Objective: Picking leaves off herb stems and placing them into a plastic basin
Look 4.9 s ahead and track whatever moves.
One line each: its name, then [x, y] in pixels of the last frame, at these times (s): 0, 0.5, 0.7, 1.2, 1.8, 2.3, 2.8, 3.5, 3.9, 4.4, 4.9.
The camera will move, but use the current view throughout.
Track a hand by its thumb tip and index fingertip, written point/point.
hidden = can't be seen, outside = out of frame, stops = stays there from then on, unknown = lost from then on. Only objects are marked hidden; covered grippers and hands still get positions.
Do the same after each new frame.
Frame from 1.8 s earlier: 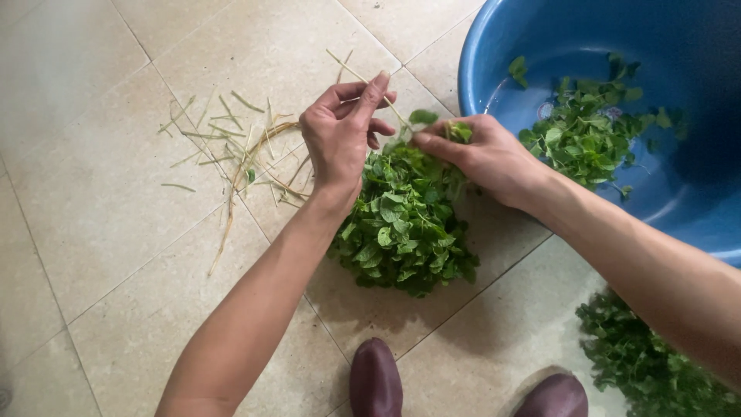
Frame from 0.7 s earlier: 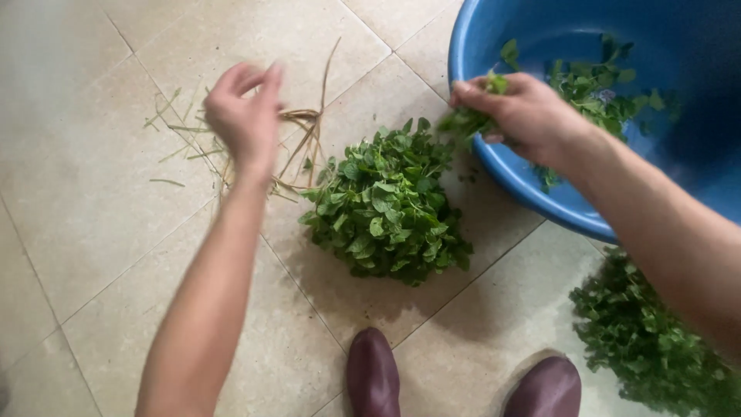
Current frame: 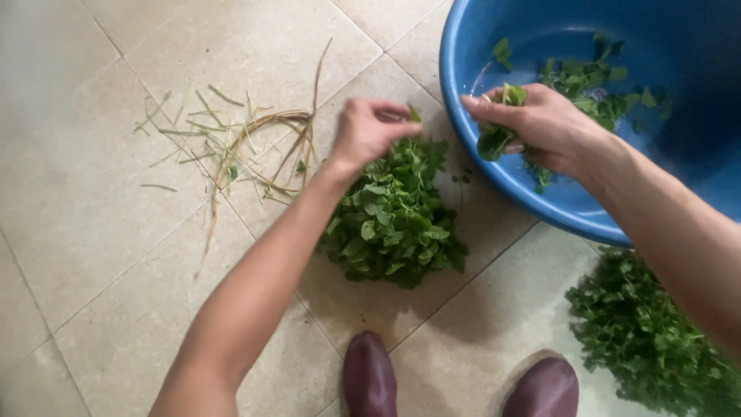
handful of herb leaves: [500, 125] [456, 151] [448, 165] [453, 140] [435, 139] [446, 127] [546, 130] [568, 120] [517, 138] [470, 130] [507, 122]
short herb sprig: [415, 125] [394, 104] [381, 84] [349, 62] [376, 85] [337, 57] hidden hidden hidden hidden hidden
small herb sprig: [462, 181] [462, 181] [462, 181] [462, 181] [462, 181] [462, 181] hidden hidden [457, 145] [373, 94] hidden
left hand: [423, 131]/[415, 117] [389, 81]/[379, 45] [374, 70]/[364, 37] [342, 49]/[322, 12] [373, 74]/[352, 35] [349, 57]/[329, 25] [444, 191]/[445, 201] [499, 198]/[511, 184] [442, 123]/[439, 116] [400, 83]/[400, 77] [430, 172]/[433, 176]
right hand: [471, 105]/[479, 119] [425, 138]/[407, 135] [412, 168]/[386, 159] [445, 116]/[431, 128] [406, 119]/[395, 130] [439, 103]/[427, 118] [528, 87]/[526, 98] [557, 73]/[552, 84] [481, 107]/[477, 119] [431, 114]/[429, 121] [477, 87]/[477, 101]

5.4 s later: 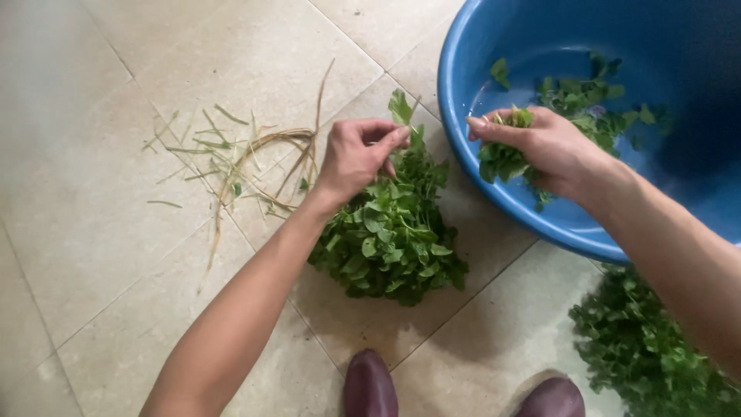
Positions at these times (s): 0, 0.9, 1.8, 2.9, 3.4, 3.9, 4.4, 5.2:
handful of herb leaves: [505, 148] [476, 155] [483, 134] [471, 146] [465, 152] [474, 151] [456, 167] hidden
leafy herb sprig: [408, 141] [380, 142] hidden hidden hidden hidden hidden hidden
long-stemmed herb sprig: hidden hidden hidden [394, 205] [400, 196] [395, 177] [429, 175] [416, 142]
left hand: [405, 133]/[408, 131] [377, 118]/[367, 114] [299, 101]/[289, 89] [409, 139]/[410, 134] [425, 151]/[431, 147] [393, 121]/[395, 116] [413, 108]/[411, 108] [423, 98]/[408, 98]
right hand: [471, 126]/[477, 137] [445, 131]/[444, 146] [478, 105]/[468, 118] [447, 114]/[447, 118] [418, 126]/[418, 126] [446, 127]/[444, 142] [415, 150]/[411, 163] [455, 124]/[443, 133]

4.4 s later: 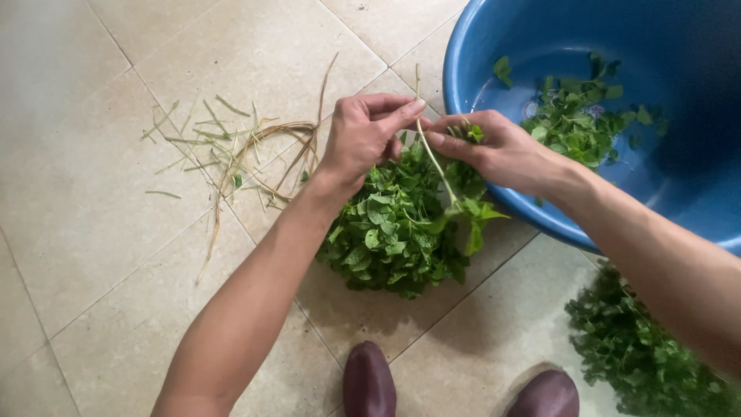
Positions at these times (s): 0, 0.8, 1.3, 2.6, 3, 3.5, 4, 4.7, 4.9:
long-stemmed herb sprig: [438, 168] [426, 135] [426, 136] [386, 93] [383, 70] [386, 80] hidden hidden hidden
handful of herb leaves and tips: hidden hidden hidden hidden hidden [458, 122] [506, 129] [521, 141] [510, 140]
left hand: [424, 101]/[420, 102] [434, 90]/[418, 91] [439, 95]/[423, 88] [347, 51]/[344, 59] [347, 35]/[345, 35] [394, 70]/[394, 73] [246, 128]/[213, 118] [430, 144]/[427, 148] [422, 103]/[421, 107]
right hand: [426, 143]/[420, 155] [466, 117]/[453, 126] [431, 133]/[429, 143] [426, 144]/[422, 138] [466, 112]/[458, 116] [428, 118]/[425, 120] [493, 93]/[487, 105] [487, 109]/[479, 116] [472, 115]/[464, 119]

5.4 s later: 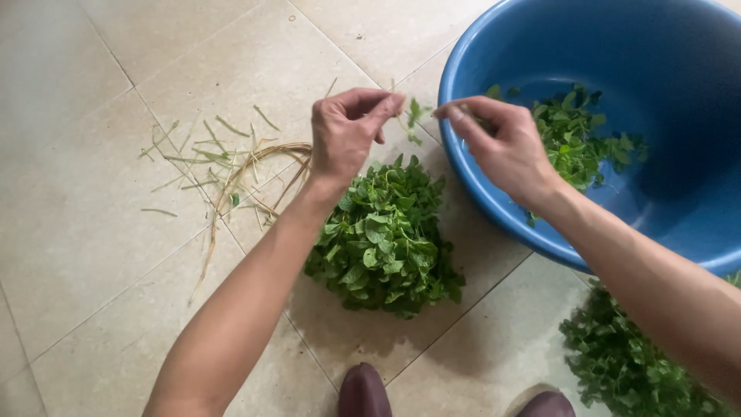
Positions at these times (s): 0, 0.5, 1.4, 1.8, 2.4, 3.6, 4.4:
handful of herb leaves and tips: [484, 125] [456, 135] [487, 167] [475, 174] [471, 157] [466, 135] [475, 130]
branched leafy herb sprig: hidden hidden hidden [376, 150] [401, 127] [422, 175] [425, 160]
left hand: [403, 96]/[399, 99] [427, 115]/[421, 112] [389, 171]/[391, 171] [381, 124]/[379, 124] [363, 101]/[363, 101] [431, 124]/[435, 134] [418, 116]/[419, 118]
right hand: [442, 106]/[435, 100] [432, 138]/[433, 147] [463, 144]/[459, 156] [450, 154]/[459, 169] [443, 129]/[438, 141] [416, 144]/[424, 149] [462, 101]/[458, 125]

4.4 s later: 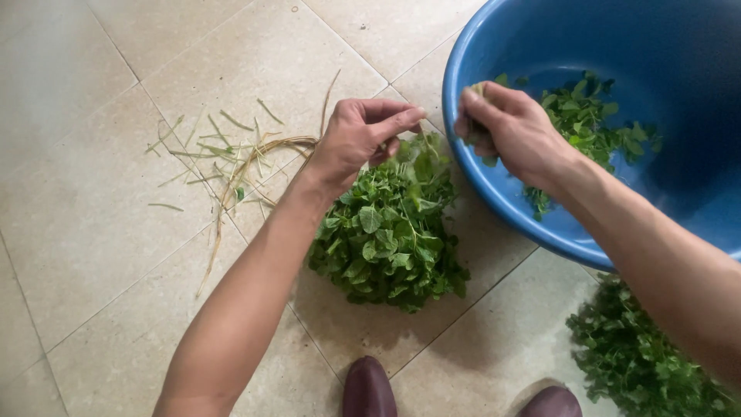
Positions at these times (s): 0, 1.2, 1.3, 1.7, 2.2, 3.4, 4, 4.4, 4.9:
handful of herb leaves and tips: [479, 125] [469, 128] [468, 128] [472, 140] [466, 126] [456, 131] [478, 122] [447, 134] [490, 126]
branched leafy herb sprig: [428, 156] [428, 151] [427, 151] [425, 145] [434, 144] [424, 136] [413, 128] [408, 128] [395, 108]
left hand: [421, 112]/[422, 113] [413, 96]/[409, 99] [414, 98]/[408, 98] [408, 96]/[408, 97] [408, 96]/[411, 102] [410, 89]/[417, 93] [403, 83]/[394, 80] [407, 83]/[399, 87] [361, 57]/[363, 60]
right hand: [466, 95]/[462, 120] [430, 130]/[430, 135] [430, 131]/[430, 137] [449, 122]/[450, 140] [435, 125]/[444, 149] [425, 133]/[425, 151] [452, 98]/[452, 126] [422, 140]/[422, 140] [484, 83]/[471, 109]

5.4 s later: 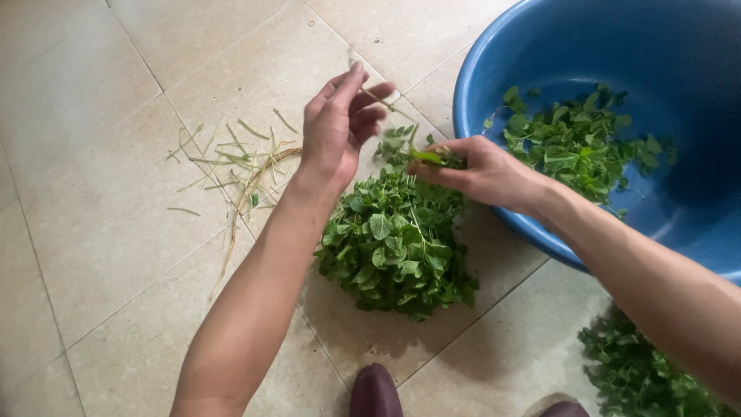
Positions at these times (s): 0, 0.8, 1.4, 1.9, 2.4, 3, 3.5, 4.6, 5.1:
handful of herb leaves and tips: [440, 160] [482, 138] [460, 147] [379, 188] [356, 132] [435, 114] [447, 128] [508, 139] [476, 139]
branched leafy herb sprig: [394, 111] [402, 114] [404, 122] [300, 101] [317, 115] [396, 119] [411, 149] hidden hidden
small leafy herb offshoot: [394, 146] [394, 146] [394, 146] [394, 146] [394, 146] [394, 146] [394, 146] [394, 146] [414, 127]
left hand: [361, 68]/[366, 76] [401, 109]/[391, 100] [386, 104]/[384, 99] [280, 81]/[277, 86] [307, 94]/[305, 98] [385, 113]/[380, 106] [415, 153]/[423, 133] [385, 139]/[391, 152] [399, 153]/[404, 141]
right hand: [425, 178]/[407, 171] [445, 136]/[443, 139] [422, 151]/[416, 144] [360, 210]/[378, 213] [322, 130]/[321, 123] [416, 90]/[416, 103] [413, 137]/[414, 135] [487, 117]/[492, 132] [445, 124]/[450, 132]

